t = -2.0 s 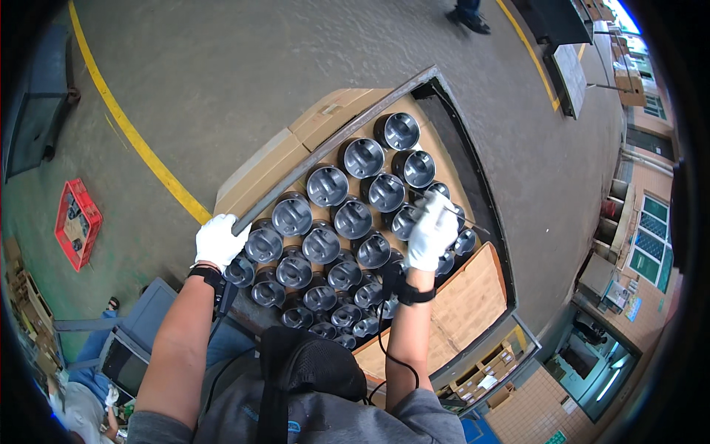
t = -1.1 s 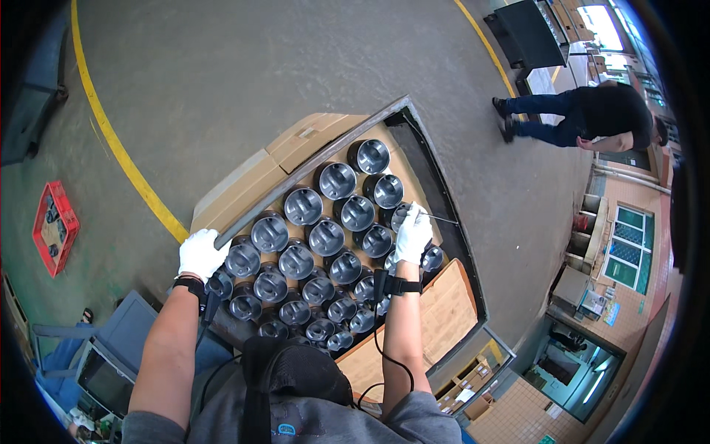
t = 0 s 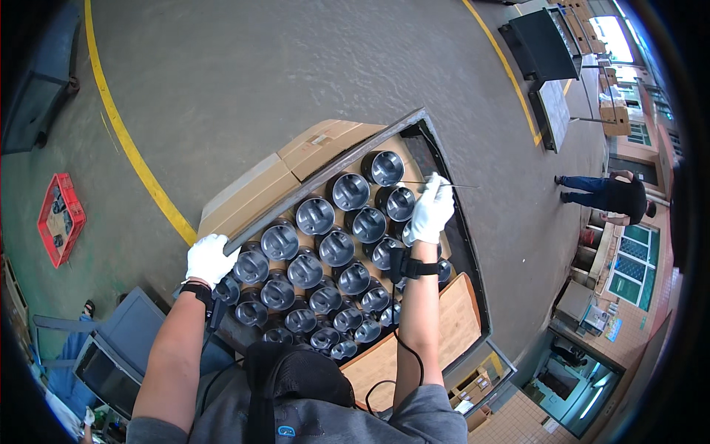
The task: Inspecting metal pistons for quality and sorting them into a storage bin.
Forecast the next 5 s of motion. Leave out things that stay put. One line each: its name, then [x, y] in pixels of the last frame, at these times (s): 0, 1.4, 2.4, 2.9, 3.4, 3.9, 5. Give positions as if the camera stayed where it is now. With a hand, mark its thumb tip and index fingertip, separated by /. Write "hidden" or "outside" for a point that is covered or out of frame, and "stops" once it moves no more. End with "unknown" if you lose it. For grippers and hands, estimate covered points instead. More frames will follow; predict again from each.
thin metal rod: [437, 184] [400, 198] [354, 228] [360, 254] [318, 256] [327, 275] [280, 310]
left hand: [238, 250]/[225, 247] [242, 248]/[230, 244] [242, 248]/[231, 241] [245, 247]/[233, 240] [247, 246]/[237, 238] [220, 274]/[211, 255] [216, 279]/[209, 267]
right hand: [435, 176]/[429, 179] [384, 189]/[381, 189] [338, 223]/[336, 216] [340, 244]/[339, 241] [297, 246]/[297, 246] [307, 266]/[306, 263] [266, 297]/[265, 290]

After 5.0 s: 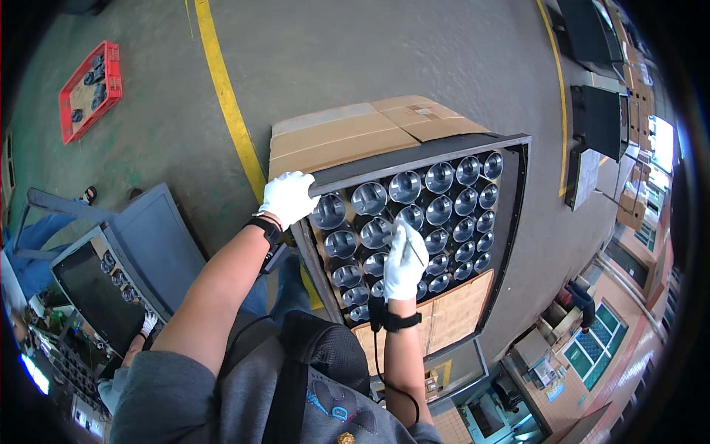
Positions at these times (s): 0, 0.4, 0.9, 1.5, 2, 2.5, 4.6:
thin metal rod: [410, 245] [392, 261] [352, 258] [350, 271] [339, 270] hidden hidden
left hand: [317, 198]/[309, 184] [316, 194]/[310, 184] [316, 194]/[309, 183] [315, 196]/[308, 182] [320, 190]/[312, 179] [232, 254]/[228, 246] [325, 347]/[330, 349]
right hand: [399, 231]/[399, 223] [383, 248]/[382, 241] [336, 241]/[339, 231] [333, 252]/[336, 241] [325, 251]/[329, 239] [350, 223]/[350, 215] [172, 296]/[174, 291]

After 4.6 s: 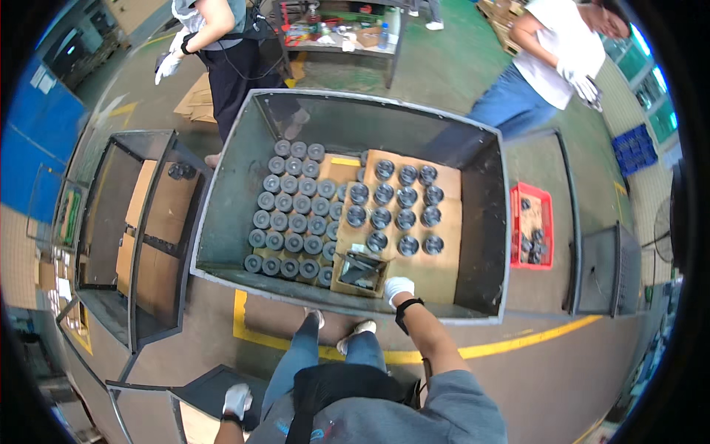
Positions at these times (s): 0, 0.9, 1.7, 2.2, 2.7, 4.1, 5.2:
left hand: [249, 390]/[247, 394] [279, 373]/[282, 370] [317, 408]/[322, 408] [247, 380]/[246, 361] [239, 435]/outside [377, 405]/[393, 391] [310, 323]/[321, 327]
right hand: [390, 288]/[389, 289] [407, 283]/[405, 280] [284, 316]/[280, 315] [330, 362]/[332, 354] [289, 360]/[290, 357] [431, 389]/[412, 371] [357, 370]/[350, 363]

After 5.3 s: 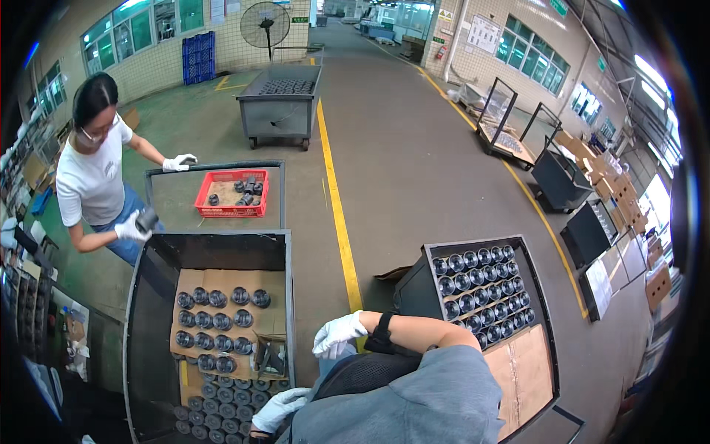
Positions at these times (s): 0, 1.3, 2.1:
folded brown cardboard sheet: hidden [430, 257] [456, 194]
left hand: [301, 400]/[306, 392] [343, 293]/[340, 297] [360, 214]/[363, 193]
right hand: [318, 354]/[321, 356] [389, 279]/[387, 284] [442, 192]/[440, 200]

